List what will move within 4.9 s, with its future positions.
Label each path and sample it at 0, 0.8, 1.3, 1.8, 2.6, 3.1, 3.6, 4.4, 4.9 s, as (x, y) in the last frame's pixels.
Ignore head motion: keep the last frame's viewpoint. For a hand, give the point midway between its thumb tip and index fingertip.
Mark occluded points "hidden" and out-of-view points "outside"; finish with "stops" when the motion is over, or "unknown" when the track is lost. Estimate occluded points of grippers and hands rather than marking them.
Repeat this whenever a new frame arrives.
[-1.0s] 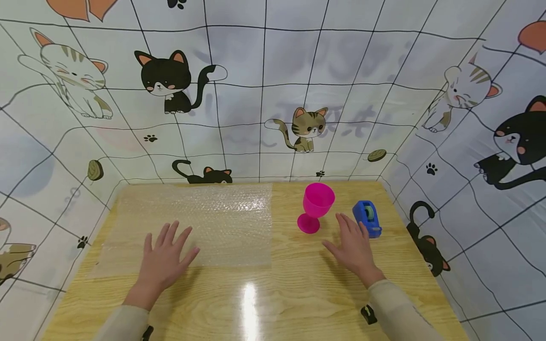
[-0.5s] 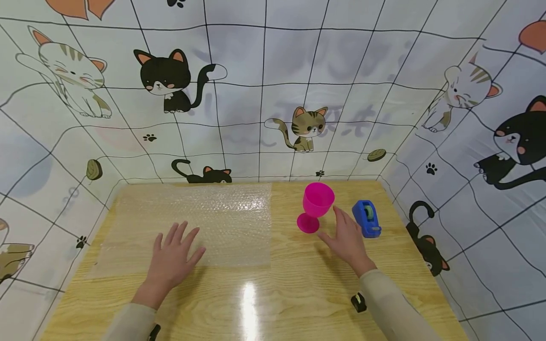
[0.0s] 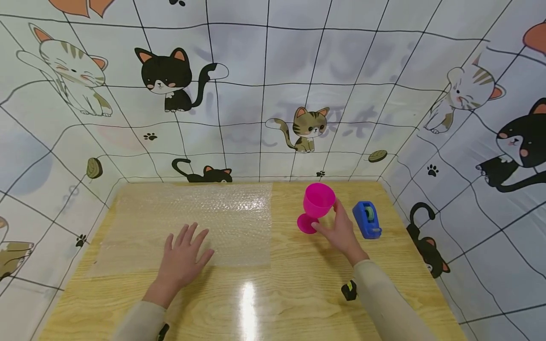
pink plastic goblet: (315, 209) (315, 209) (314, 208) (311, 208) (307, 210) (304, 214) (305, 214) (307, 215) (292, 219)
clear bubble wrap sheet: (191, 226) (191, 226) (191, 226) (191, 226) (191, 227) (192, 228) (199, 228) (222, 228) (235, 231)
left hand: (212, 241) (218, 244) (216, 246) (208, 243) (193, 242) (194, 243) (195, 243) (210, 243) (222, 248)
right hand: (326, 210) (319, 203) (316, 201) (313, 201) (310, 203) (307, 204) (307, 204) (309, 203) (293, 207)

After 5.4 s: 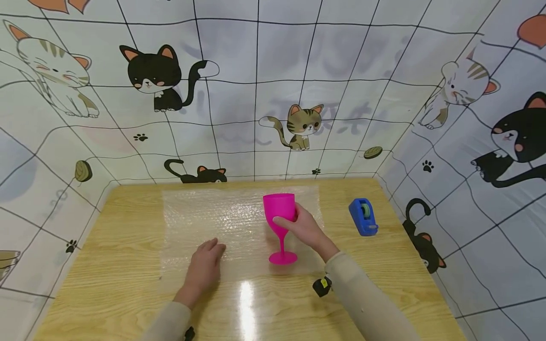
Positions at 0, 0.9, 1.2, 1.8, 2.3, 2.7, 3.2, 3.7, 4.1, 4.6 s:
pink plastic goblet: (281, 225) (280, 227) (280, 229) (278, 229) (271, 232) (258, 234) (240, 237) (229, 245) (224, 248) (221, 250)
clear bubble wrap sheet: (243, 233) (264, 234) (270, 234) (272, 236) (273, 236) (278, 240) stops
left hand: (226, 251) (247, 254) (250, 255) (220, 247) (211, 253) (214, 256) (215, 256) (211, 255) stops
right hand: (281, 212) (280, 214) (280, 215) (276, 216) (270, 217) (260, 217) (243, 222) (232, 230) (229, 231) (224, 236)

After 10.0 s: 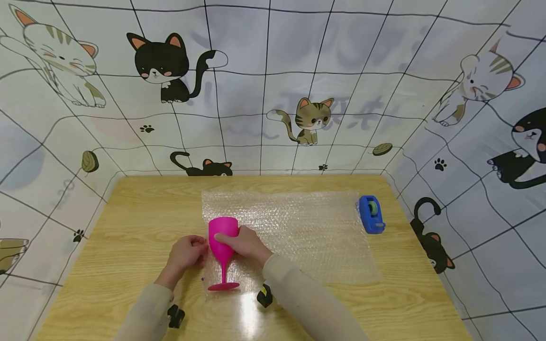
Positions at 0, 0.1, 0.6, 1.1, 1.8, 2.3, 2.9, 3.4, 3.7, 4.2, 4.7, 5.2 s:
pink plastic goblet: (224, 250) (223, 250) (225, 250) (228, 250) (232, 249) (235, 249) (239, 249) (241, 248) (244, 249) (247, 248) stops
left hand: (210, 244) (211, 243) (212, 239) (214, 237) (221, 235) (224, 235) (229, 233) (231, 233) (236, 231) (240, 231) stops
right hand: (229, 237) (229, 237) (231, 236) (237, 232) (243, 233) (245, 234) (249, 233) (248, 232) (249, 234) (250, 232) (252, 232) (254, 231)

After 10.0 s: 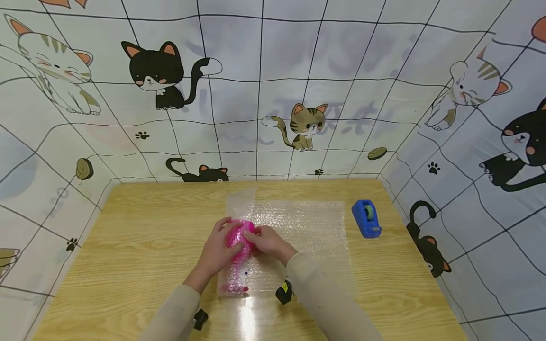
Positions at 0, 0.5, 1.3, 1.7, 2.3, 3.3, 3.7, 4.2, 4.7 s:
left hand: (246, 234) (244, 234) (244, 233) (246, 234) (232, 227) stops

